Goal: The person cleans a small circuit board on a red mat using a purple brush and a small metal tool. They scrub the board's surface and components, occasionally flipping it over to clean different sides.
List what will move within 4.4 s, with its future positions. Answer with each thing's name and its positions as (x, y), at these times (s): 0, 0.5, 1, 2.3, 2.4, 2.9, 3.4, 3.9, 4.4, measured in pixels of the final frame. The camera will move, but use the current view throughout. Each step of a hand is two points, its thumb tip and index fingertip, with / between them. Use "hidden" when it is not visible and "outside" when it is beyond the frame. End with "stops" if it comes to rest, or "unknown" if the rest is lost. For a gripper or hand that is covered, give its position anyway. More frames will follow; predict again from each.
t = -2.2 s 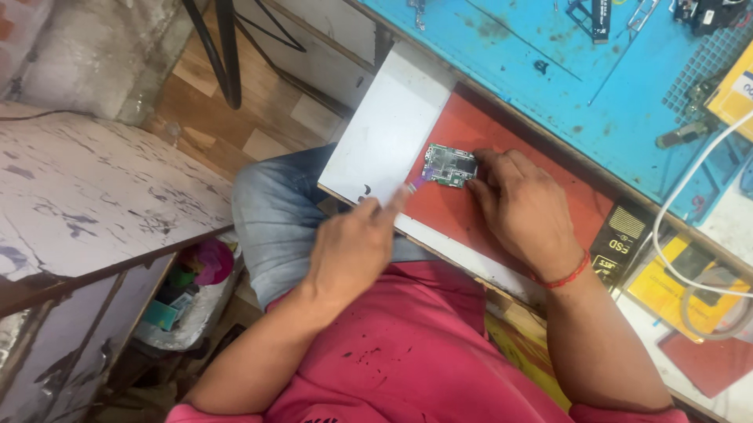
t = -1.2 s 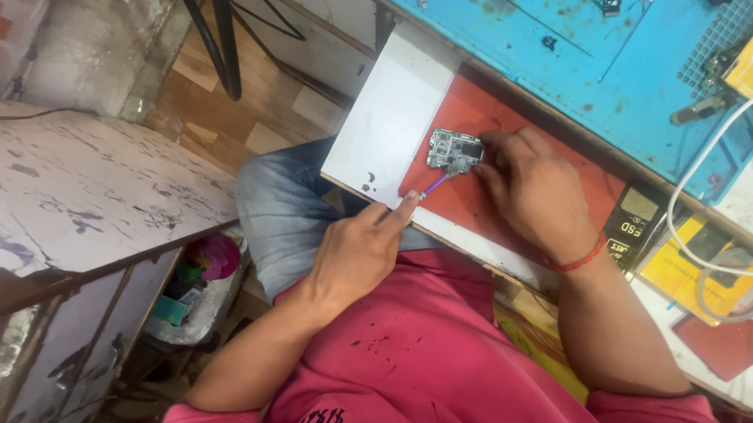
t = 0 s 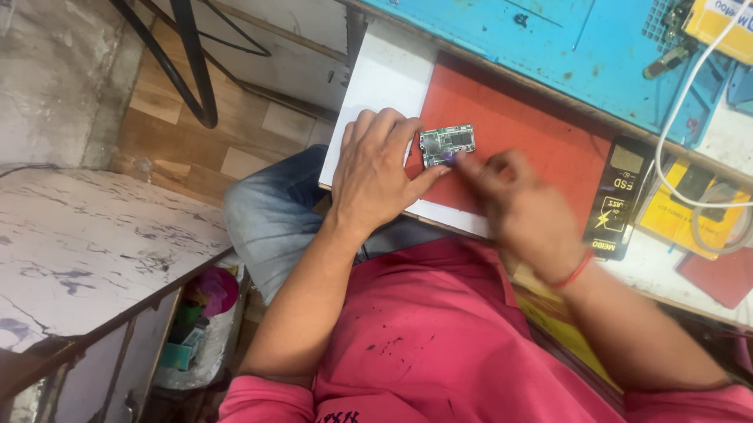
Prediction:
purple brush: (461, 163) (473, 130) (465, 153) (471, 144) (458, 161) (458, 163) (456, 159) (480, 153) (477, 148)
left hand: (440, 169)/(421, 125) (446, 174)/(426, 128) (444, 170)/(429, 129) (443, 165)/(413, 144) stops
right hand: (491, 188)/(465, 151) (499, 179)/(474, 139) (498, 189)/(472, 146) (497, 192)/(470, 150) (498, 190)/(469, 146) (492, 189)/(466, 148) (495, 191)/(464, 151) (505, 192)/(481, 142) (507, 190)/(479, 149)

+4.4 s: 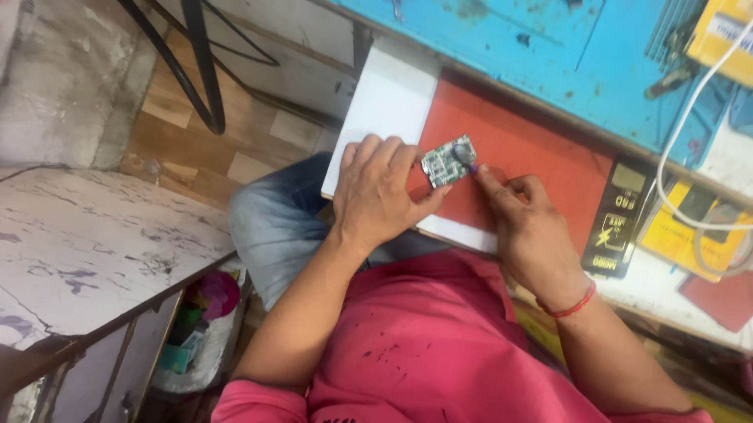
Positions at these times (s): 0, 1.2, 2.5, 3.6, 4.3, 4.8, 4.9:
purple brush: (478, 170) (479, 162) (457, 180) (470, 182) (472, 167) (482, 152) (463, 170)
right hand: (505, 212)/(480, 171) (500, 210)/(474, 164) (492, 215)/(463, 172) (493, 218)/(468, 177) (494, 208)/(470, 169) (501, 197)/(478, 160) (499, 199)/(474, 160)

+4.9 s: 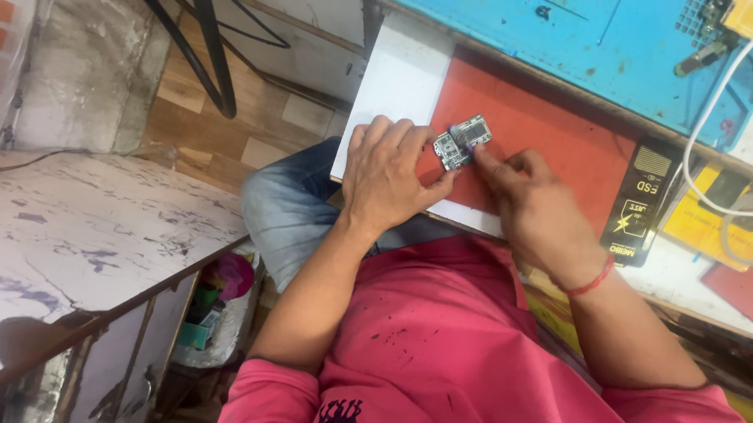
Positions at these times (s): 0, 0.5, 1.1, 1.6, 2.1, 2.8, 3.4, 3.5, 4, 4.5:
purple brush: (476, 149) (483, 142) (465, 157) (460, 160) (472, 141) (476, 163) (472, 160) (488, 141) (490, 146) (484, 154)
left hand: (450, 173)/(429, 141) (448, 170)/(428, 139) (450, 172)/(428, 141) (448, 170)/(430, 122) (447, 171)/(430, 121) (452, 172)/(432, 134) (453, 166)/(433, 133) (453, 165)/(432, 134) stops
right hand: (515, 178)/(488, 139) (508, 180)/(485, 142) (508, 186)/(478, 144) (495, 189)/(466, 151) (502, 189)/(469, 148) (510, 198)/(481, 155) (512, 195)/(486, 155) (514, 187)/(492, 146) (518, 189)/(491, 146) (524, 182)/(493, 139)

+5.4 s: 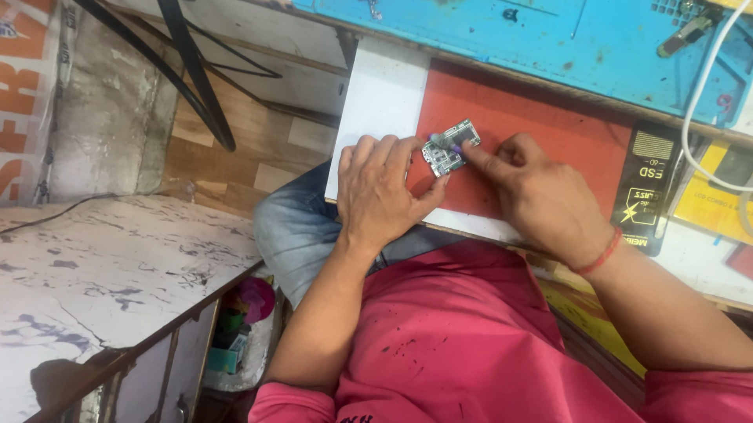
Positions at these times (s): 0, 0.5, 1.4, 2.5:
purple brush: (462, 150) (486, 150) (476, 143) (548, 112)
left hand: (444, 177)/(422, 146) (444, 176)/(419, 140) (446, 176)/(423, 144) (399, 131)/(365, 88)
right hand: (506, 189)/(470, 151) (516, 193)/(480, 150) (509, 181)/(477, 138) (550, 151)/(551, 122)

